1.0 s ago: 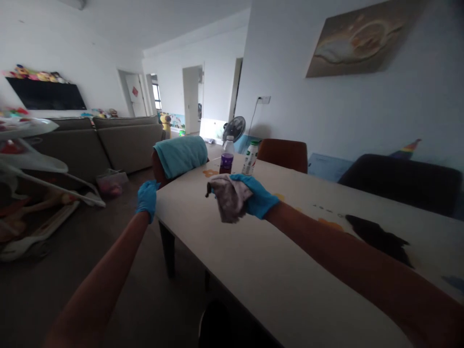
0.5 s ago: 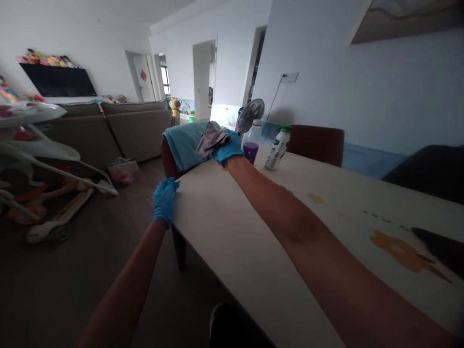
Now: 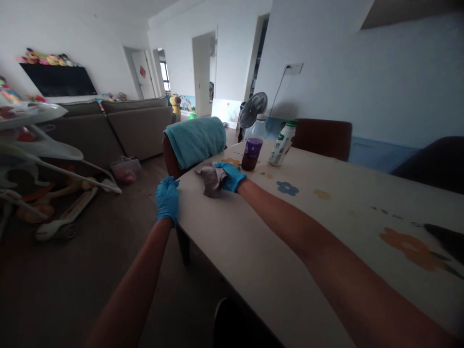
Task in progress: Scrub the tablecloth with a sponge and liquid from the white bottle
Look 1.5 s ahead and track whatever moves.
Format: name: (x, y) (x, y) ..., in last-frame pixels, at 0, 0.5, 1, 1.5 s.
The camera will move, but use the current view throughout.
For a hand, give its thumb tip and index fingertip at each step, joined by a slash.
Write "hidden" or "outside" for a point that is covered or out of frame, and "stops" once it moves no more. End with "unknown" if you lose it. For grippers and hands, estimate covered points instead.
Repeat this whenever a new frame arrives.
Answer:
grey cleaning rag: (209, 161) (206, 186) (191, 191) (204, 178)

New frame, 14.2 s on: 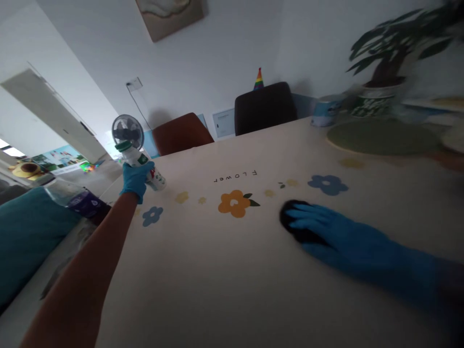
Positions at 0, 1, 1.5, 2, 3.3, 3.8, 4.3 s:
white bottle with green cap: (143, 167) (207, 159) stops
black scouring sponge: (303, 223) (286, 194) (219, 185) (213, 198) hidden (248, 216) (223, 223)
left hand: (155, 163)/(145, 161) (219, 156)/(205, 150) (156, 214)/(142, 199) (54, 316)/(59, 301) (61, 305)/(64, 293) (65, 303)/(71, 290) (70, 302)/(76, 291)
right hand: (303, 243)/(290, 228) (264, 184)/(276, 194) (198, 174)/(206, 179) (199, 189)/(200, 186) unknown

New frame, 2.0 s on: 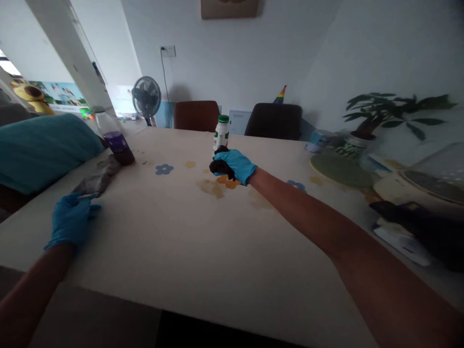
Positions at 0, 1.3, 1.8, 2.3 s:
black scouring sponge: (221, 165) hidden (240, 184) (218, 189)

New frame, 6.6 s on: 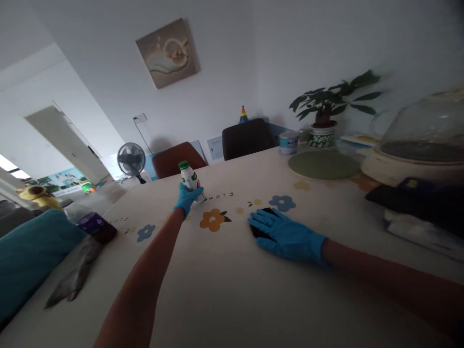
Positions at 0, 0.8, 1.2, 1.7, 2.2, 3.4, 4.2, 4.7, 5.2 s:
white bottle with green cap: (192, 183) (183, 186) (176, 220) (191, 251) (197, 259) (196, 232) (169, 222) (172, 212) (198, 193)
black scouring sponge: (263, 223) (228, 191) (247, 193) (299, 232) (306, 248) (228, 207) (227, 208) (229, 214) (254, 253)
left hand: (205, 187)/(191, 181) (195, 190)/(186, 187) (180, 223)/(186, 213) (188, 266)/(211, 236) (197, 272)/(215, 242) (190, 216)/(201, 222) (178, 218)/(179, 213) (183, 213)/(176, 211) (208, 202)/(199, 190)
right hand: (255, 241)/(246, 221) (218, 193)/(223, 183) (239, 196)/(244, 184) (293, 245)/(284, 218) (298, 264)/(290, 232) (218, 212)/(220, 199) (218, 214)/(220, 201) (218, 223)/(220, 206) (247, 282)/(236, 245)

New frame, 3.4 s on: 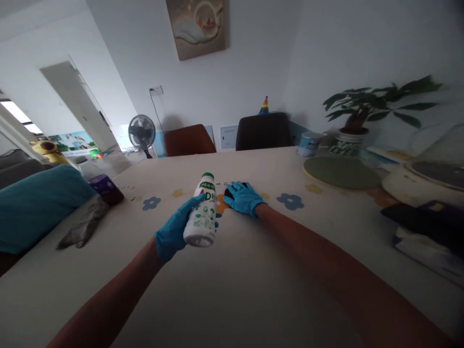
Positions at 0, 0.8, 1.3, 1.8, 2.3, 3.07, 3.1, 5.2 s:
white bottle with green cap: (203, 211) (180, 196) (182, 188) (209, 175) (194, 161) (230, 159) (232, 159) (185, 187)
black scouring sponge: (234, 194) (233, 196) (235, 201) (255, 241) (257, 245) (257, 245) (258, 245) (177, 225)
left hand: (201, 194)/(209, 203) (191, 194)/(189, 190) (194, 190)/(185, 188) (218, 185)/(210, 172) (208, 169)/(199, 163) unknown
right hand: (223, 198)/(227, 186) (224, 199)/(227, 187) (223, 207)/(226, 192) (245, 264)/(238, 230) (247, 268)/(240, 232) (248, 271)/(241, 233) (248, 271)/(241, 233) (163, 242)/(166, 219)

